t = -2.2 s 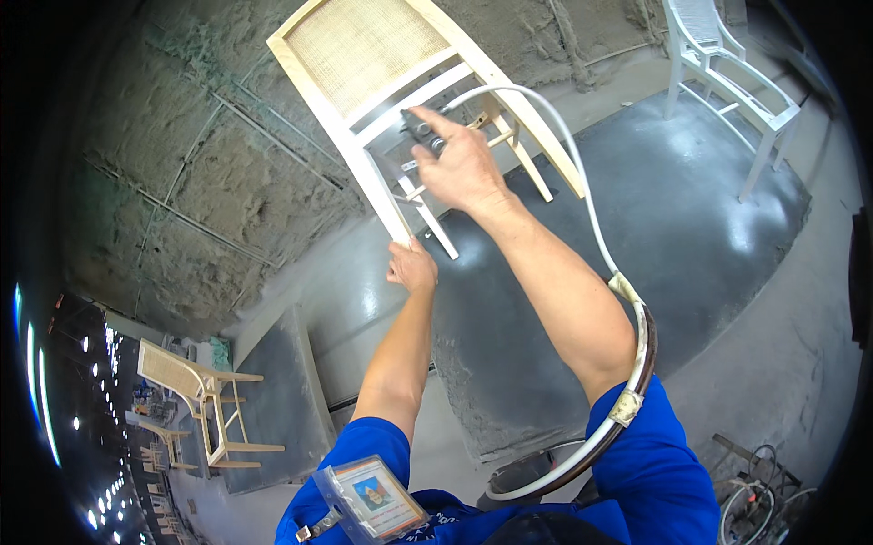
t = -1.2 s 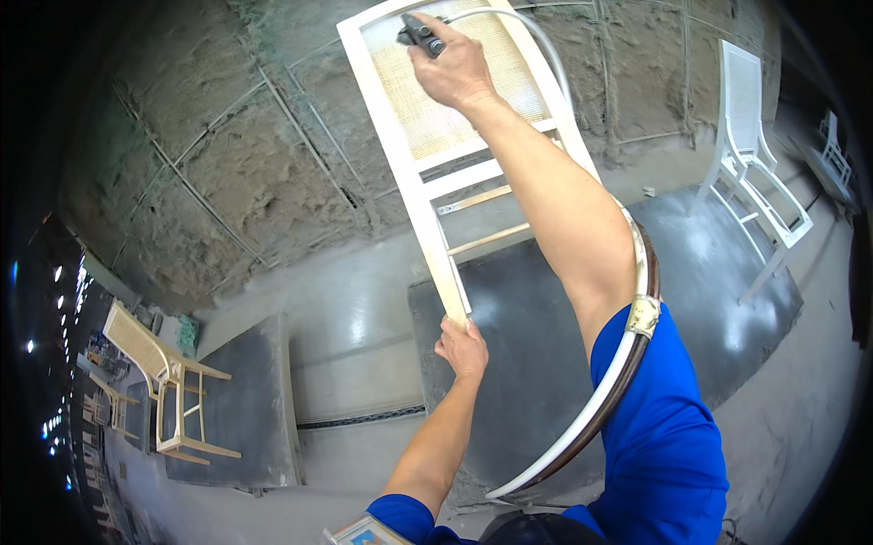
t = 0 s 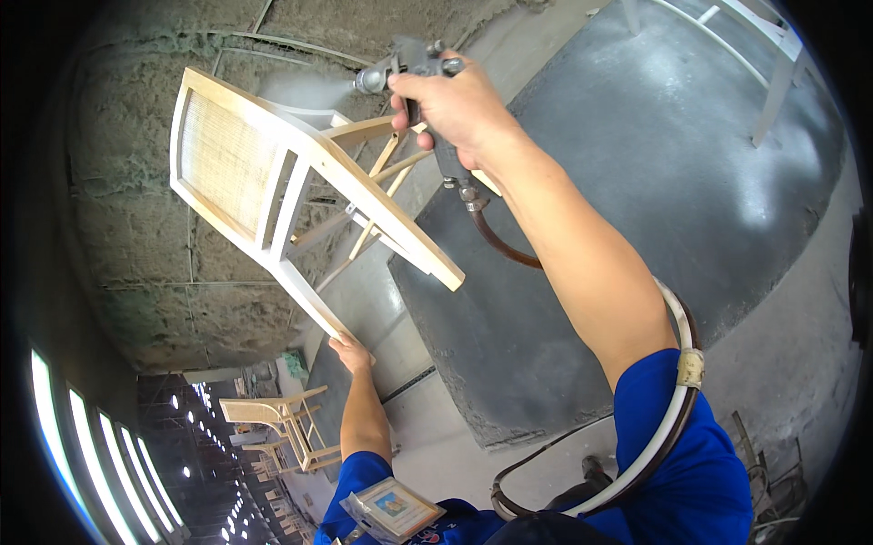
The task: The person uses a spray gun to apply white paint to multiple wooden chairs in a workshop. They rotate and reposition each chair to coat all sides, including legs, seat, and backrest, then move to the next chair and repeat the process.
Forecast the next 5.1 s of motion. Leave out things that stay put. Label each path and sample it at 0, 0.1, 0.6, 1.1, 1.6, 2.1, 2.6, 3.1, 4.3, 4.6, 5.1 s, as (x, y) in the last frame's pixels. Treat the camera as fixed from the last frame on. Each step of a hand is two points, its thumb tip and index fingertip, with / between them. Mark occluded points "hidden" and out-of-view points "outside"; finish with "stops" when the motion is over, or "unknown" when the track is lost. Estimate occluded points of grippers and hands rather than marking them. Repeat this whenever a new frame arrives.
wooden chair with cane back: (300, 184) (300, 184) (298, 191) (300, 200) (299, 195) (303, 188) (324, 235) (302, 212) (303, 218) (307, 213) (317, 196)
metal spray gun: (416, 75) (437, 66) (492, 144) (538, 164) (560, 182) (562, 267) (402, 348) (444, 376) (369, 425) (373, 434) (286, 378)
white and brown spray hose: (689, 368) (683, 361) (656, 291) (678, 341) (711, 337) (678, 420) (512, 471) (494, 515) (409, 532) (397, 535) (313, 509)
left hand: (338, 332)/(337, 336) (338, 331)/(336, 336) (333, 332)/(335, 337) (337, 335)/(339, 340) (335, 333)/(337, 338) (331, 323)/(332, 320) (343, 300)/(342, 300) (374, 307)/(376, 303) (408, 321)/(410, 306) (414, 319)/(414, 304) (435, 307)/(434, 295)
right hand: (396, 81)/(399, 80) (411, 72)/(412, 77) (481, 142)/(477, 122) (526, 167)/(530, 164) (554, 195)/(550, 165) (548, 271)/(555, 241) (405, 351)/(387, 335) (443, 372)/(435, 361) (365, 418)/(369, 418) (371, 425)/(367, 425) (294, 381)/(272, 367)

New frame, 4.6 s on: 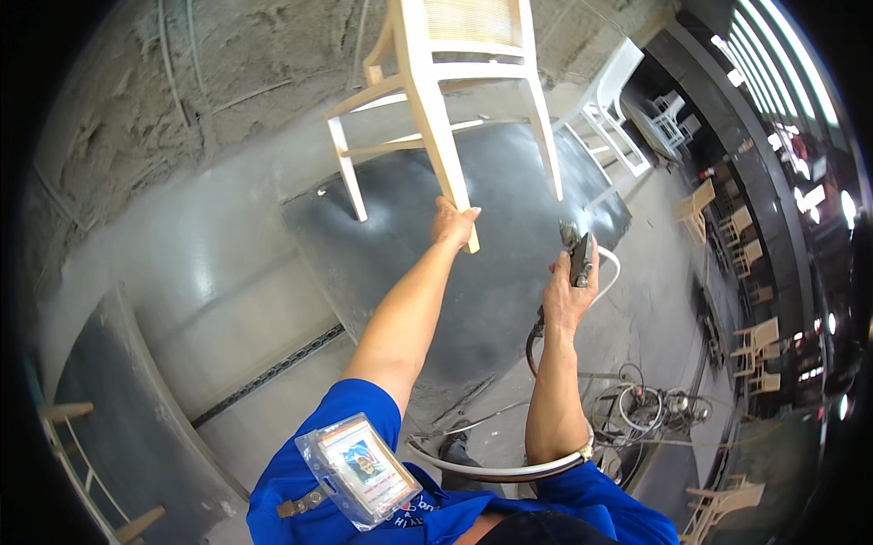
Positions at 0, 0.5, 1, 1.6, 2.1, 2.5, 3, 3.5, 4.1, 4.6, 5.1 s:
wooden chair with cane back: (450, 71) (454, 71) (444, 62) (440, 48) (451, 54) (429, 55) (497, 112) (387, 96) (388, 56) (494, 115) (463, 222)
metal spray gun: (578, 255) (420, 175) (415, 121) (369, 116) (331, 192) (391, 229) (602, 325) (489, 266) (477, 267) (584, 354) (623, 326)
white and brown spray hose: (584, 452) (601, 444) (602, 508) (565, 506) (585, 329) (554, 428) (654, 414) (548, 390) (544, 386) (516, 400) (641, 393)
left hand: (477, 211)/(451, 207) (490, 209)/(467, 207) (495, 206)/(471, 205) (499, 187)/(476, 190) (497, 186)/(484, 187) (486, 188)/(465, 183) (443, 247)/(419, 254) (398, 174)/(364, 182) (376, 141)/(345, 148) (419, 274)/(411, 282) (417, 309)/(403, 321)
right hand: (561, 256)/(586, 236) (421, 192)/(406, 139) (427, 148)/(381, 85) (372, 136)/(341, 97) (337, 200)/(318, 188) (405, 250)/(376, 210) (600, 327)/(596, 310) (492, 265)/(486, 255) (482, 269)/(474, 258) (593, 349)/(579, 339) (629, 324)/(616, 319)

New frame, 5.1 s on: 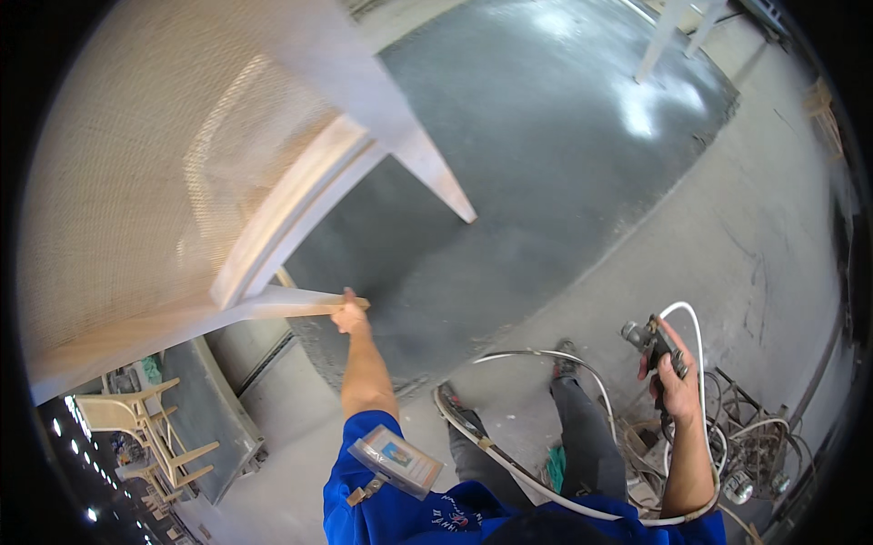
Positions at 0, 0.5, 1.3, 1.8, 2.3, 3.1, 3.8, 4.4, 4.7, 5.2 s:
wooden chair with cane back: (286, 204) (252, 187) stops
metal spray gun: (656, 346) (666, 213) outside outside (561, 36) (602, 141) (633, 267) (570, 421) outside outside
white and brown spray hose: (600, 514) (659, 489) (815, 286) (755, 177) (796, 198) (745, 316) (606, 495) outside outside outside
left hand: (348, 287)/(345, 297) (498, 453)/(495, 469) (647, 390)/(637, 402) (671, 393)/(663, 400) (696, 390)/(687, 404) (621, 455)/(619, 451) (451, 522)/(445, 519) outside (325, 532)/(323, 530) (302, 528)/(298, 525)
right hand: (663, 352)/(657, 319) (665, 200)/(653, 193) outside outside (565, 40)/(526, 28) (590, 137)/(582, 134) (645, 266)/(637, 252) (572, 438)/(586, 396) outside outside

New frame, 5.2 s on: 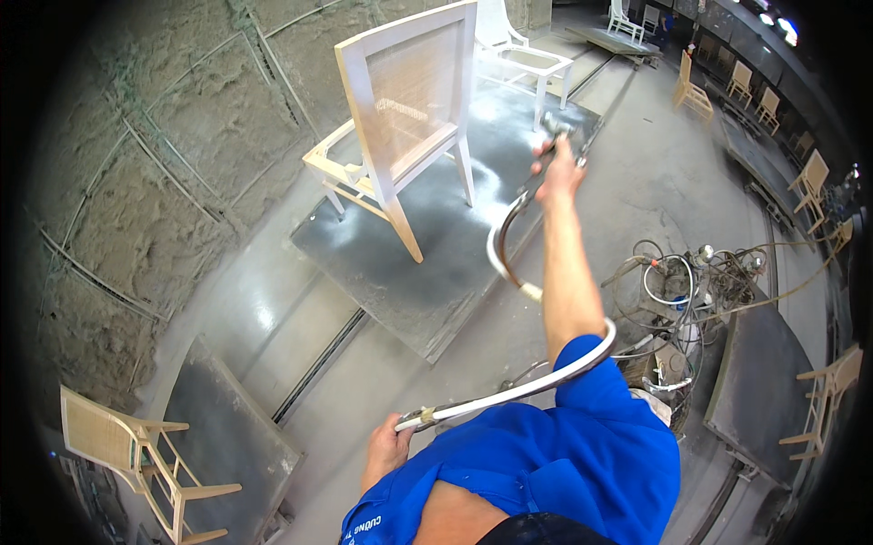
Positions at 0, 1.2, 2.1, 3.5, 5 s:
metal spray gun: (559, 136) (588, 24) (556, 180) (511, 175) (496, 196)
white and brown spray hose: (532, 388) (649, 428) (574, 386) (597, 385) (588, 369)
left hand: (412, 427)/(408, 423) (445, 394)/(449, 395) (443, 410)/(442, 403) (443, 434)/(447, 429) (448, 426)/(444, 420)
right hand: (561, 137)/(557, 137) (568, 24)/(562, 16) (564, 187)/(561, 177) (513, 173)/(504, 170) (493, 203)/(487, 186)

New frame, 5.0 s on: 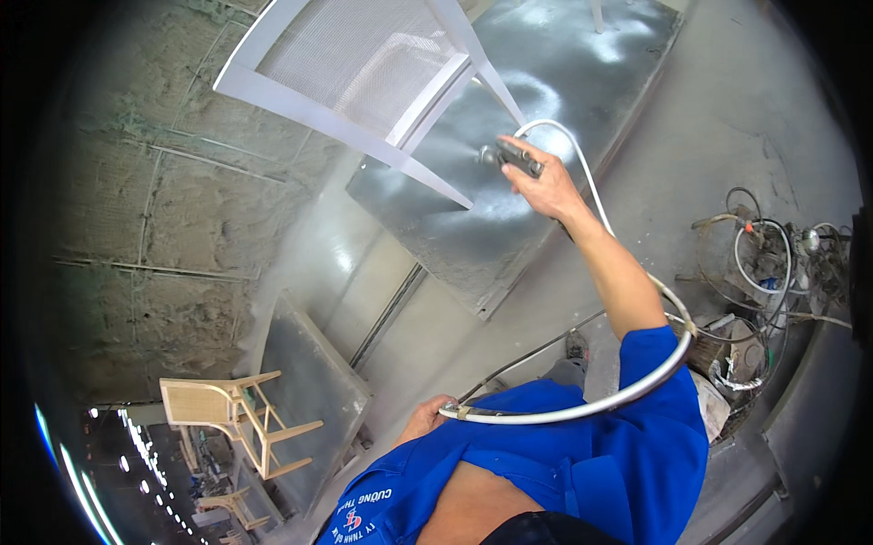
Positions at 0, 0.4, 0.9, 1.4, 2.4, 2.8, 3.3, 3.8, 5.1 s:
metal spray gun: (513, 158) (514, 131) (539, 206) (480, 272) (345, 214) (379, 213) (343, 206) (340, 255) (352, 244)
white and brown spray hose: (607, 402) (507, 434) (450, 392) (402, 427) (335, 358) (337, 336) (317, 317) (313, 385) (338, 379)
left hand: (459, 418)/(459, 409) (414, 405)/(417, 403) (363, 407)/(365, 400) (362, 380)/(365, 376) (321, 367)/(326, 365) (310, 372)/(313, 369) (307, 370)/(310, 368) (314, 356)/(317, 355) (331, 347)/(336, 344)
right hand: (507, 171)/(500, 143) (507, 141)/(510, 108) (529, 204)/(549, 196) (475, 286)/(488, 274) (343, 217)/(345, 201) (372, 212)/(386, 206) (336, 208)/(349, 198) (335, 255)/(344, 245) (345, 248)/(356, 229)

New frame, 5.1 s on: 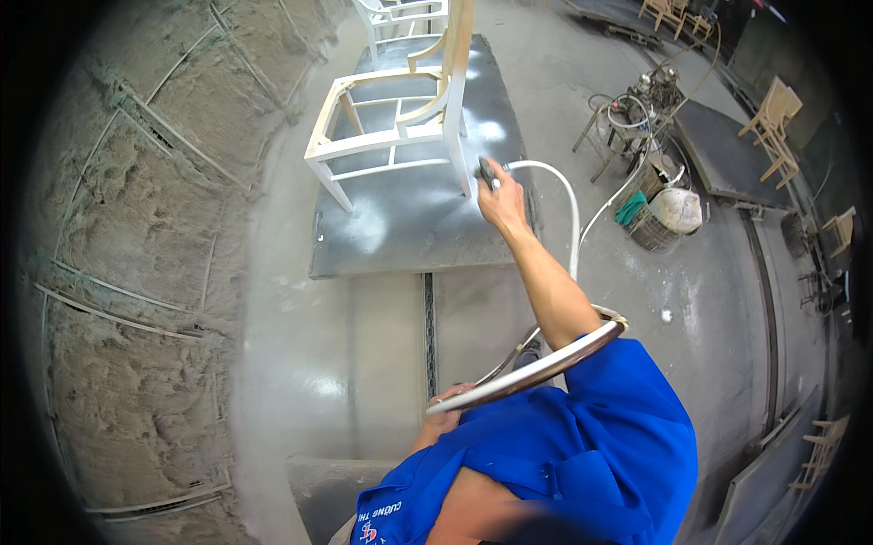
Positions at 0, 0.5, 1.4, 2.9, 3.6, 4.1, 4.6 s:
wooden chair with cane back: (409, 116) (409, 116) (409, 116) (409, 116) (449, 115) (404, 143) (404, 124)
metal spray gun: (488, 174) (570, 73) (521, 222) (636, 62) (631, 128) (618, 91) (668, 78)
white and brown spray hose: (546, 368) (674, 414) (659, 283) (775, 188) (684, 136) (696, 129) (728, 120)
left hand: (466, 399)/(468, 390) (495, 369)/(497, 358) (549, 356)/(551, 344) (442, 307)/(440, 315) (316, 163)/(309, 179) (302, 270)/(312, 280) (438, 254)/(441, 263)
right hand: (481, 183)/(485, 159) (568, 92)/(539, 45) (531, 229)/(508, 215) (640, 72)/(610, 52) (628, 134)/(627, 125) (619, 97)/(610, 87) (664, 82)/(656, 72)

